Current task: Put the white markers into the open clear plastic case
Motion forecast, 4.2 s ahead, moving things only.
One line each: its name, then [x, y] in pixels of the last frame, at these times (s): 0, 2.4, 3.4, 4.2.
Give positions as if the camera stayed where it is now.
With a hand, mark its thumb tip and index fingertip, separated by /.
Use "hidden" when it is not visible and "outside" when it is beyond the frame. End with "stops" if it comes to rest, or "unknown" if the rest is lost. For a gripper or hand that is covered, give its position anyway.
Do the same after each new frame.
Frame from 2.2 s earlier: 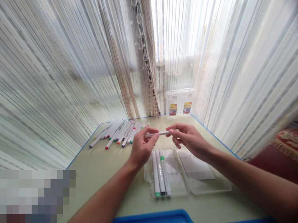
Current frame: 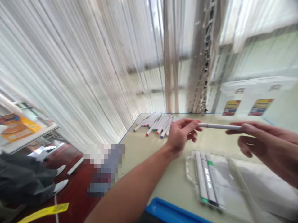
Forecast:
white marker with dark red end: [220, 126] [209, 131] [215, 124] [217, 124]
left hand: [201, 122]/[201, 124] [208, 127]/[206, 131] [196, 119]/[201, 120] [201, 124]/[206, 119]
right hand: [243, 123]/[231, 125] [238, 131]/[234, 133] [241, 123]/[230, 125] [243, 121]/[235, 124]

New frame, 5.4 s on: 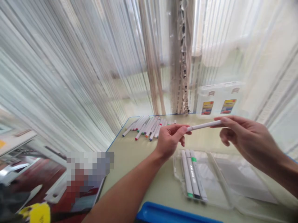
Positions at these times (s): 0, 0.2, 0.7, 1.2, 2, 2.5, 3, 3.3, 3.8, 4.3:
white marker with dark red end: [204, 125] [201, 127] [199, 126] [198, 135] [198, 135] [192, 133] [189, 129] [189, 130] [190, 130] [196, 125]
left hand: [188, 128]/[190, 128] [192, 132]/[191, 130] [189, 128]/[184, 130] [198, 137]/[188, 137] [199, 136]/[194, 136] [194, 131]/[189, 134] [186, 125]/[181, 129] [185, 126]/[181, 129] [184, 125]/[183, 130] [179, 123]/[186, 124]
right hand: [218, 118]/[213, 120] [217, 118]/[213, 122] [217, 119]/[213, 124] [203, 136]/[204, 135] [202, 136]/[203, 138] [204, 131]/[199, 135] [207, 129]/[194, 127] [208, 127]/[197, 130] [207, 128]/[203, 130] [213, 120]/[209, 125]

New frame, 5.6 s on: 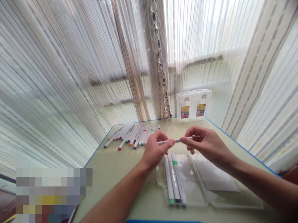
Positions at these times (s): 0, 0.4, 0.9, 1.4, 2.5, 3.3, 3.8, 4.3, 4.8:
white marker with dark red end: [173, 141] [177, 141] [174, 136] [173, 135] [178, 131] [178, 132] [177, 134] [176, 134] [180, 136]
left hand: [176, 140]/[168, 143] [181, 143]/[177, 142] [170, 134]/[168, 135] [169, 133]/[167, 134] [165, 133]/[170, 132] [169, 135]/[171, 135] [172, 139]/[169, 138] [172, 137]/[167, 137] [173, 136]/[168, 141]
right hand: [180, 141]/[186, 141] [179, 141]/[180, 141] [187, 132]/[176, 133] [187, 132]/[181, 134] [191, 124]/[188, 128] [192, 125]/[187, 129] [191, 125]/[187, 130] [189, 127]/[186, 131] [183, 139]/[184, 137]

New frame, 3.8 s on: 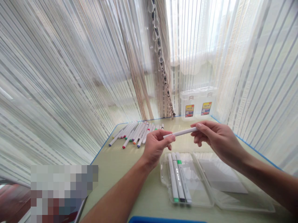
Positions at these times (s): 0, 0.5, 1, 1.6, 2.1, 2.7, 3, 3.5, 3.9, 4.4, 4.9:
white marker with dark red end: [181, 133] [180, 132] [185, 135] [183, 139] [176, 135] [177, 131] [178, 128] [178, 131] [184, 143] [177, 137] [178, 128]
left hand: [176, 137]/[173, 136] [176, 135]/[171, 136] [177, 134]/[172, 140] [186, 142]/[178, 144] [175, 133]/[171, 137] [163, 126]/[168, 130] [161, 126]/[168, 126] [169, 131]/[170, 133] [184, 142]/[175, 144] [179, 136]/[174, 137] [162, 126]/[167, 126]
right hand: [196, 124]/[191, 128] [194, 125]/[191, 129] [188, 138]/[188, 135] [185, 142]/[188, 142] [191, 129]/[183, 133] [193, 127]/[185, 128] [194, 124]/[188, 126] [192, 127]/[190, 130] [184, 142]/[192, 141] [188, 133]/[183, 136] [194, 125]/[186, 126]

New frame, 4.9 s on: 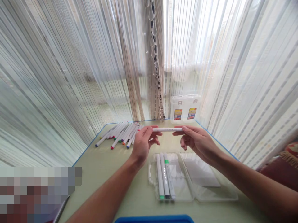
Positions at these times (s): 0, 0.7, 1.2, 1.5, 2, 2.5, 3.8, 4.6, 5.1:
white marker with dark red end: [168, 129] [166, 134] [166, 137] [171, 141] [174, 146] [164, 136] [165, 137] [167, 136] [167, 143]
left hand: [153, 127]/[158, 127] [160, 132]/[159, 131] [168, 139]/[167, 133] [175, 149]/[173, 140] [177, 153]/[177, 144] [164, 131]/[164, 129] [161, 133]/[163, 134] [162, 134]/[164, 134] [161, 130]/[160, 127]
right hand: [181, 127]/[175, 128] [175, 135]/[174, 136] [170, 144]/[168, 146] [172, 145]/[167, 146] [172, 146]/[168, 145] [171, 148]/[170, 150] [177, 159]/[168, 136] [177, 159]/[167, 132] [170, 147]/[166, 141]

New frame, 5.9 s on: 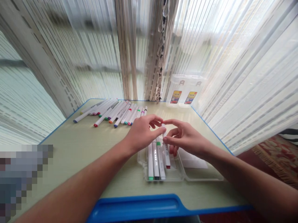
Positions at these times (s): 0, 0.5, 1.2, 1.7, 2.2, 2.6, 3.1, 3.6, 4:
white marker with dark red end: [166, 149] [166, 160] stops
white marker with purple band: [145, 111] [145, 111] [145, 111] [145, 111] [145, 111] [145, 111] [145, 111] [153, 120] [158, 115]
left hand: [167, 129]/[166, 124] [165, 134]/[164, 129] [164, 139]/[165, 131] [165, 141]/[166, 133] [163, 131]/[165, 127] [149, 119]/[151, 118] [146, 121]/[143, 119] [146, 122]/[145, 124] [147, 117]/[148, 118]
right hand: [162, 140]/[160, 125] [162, 150]/[159, 136] [164, 154]/[161, 138] [164, 156]/[161, 139] [165, 138]/[167, 133] [169, 125]/[170, 128] [169, 123]/[169, 126] [168, 123]/[169, 126] [175, 113]/[174, 113]

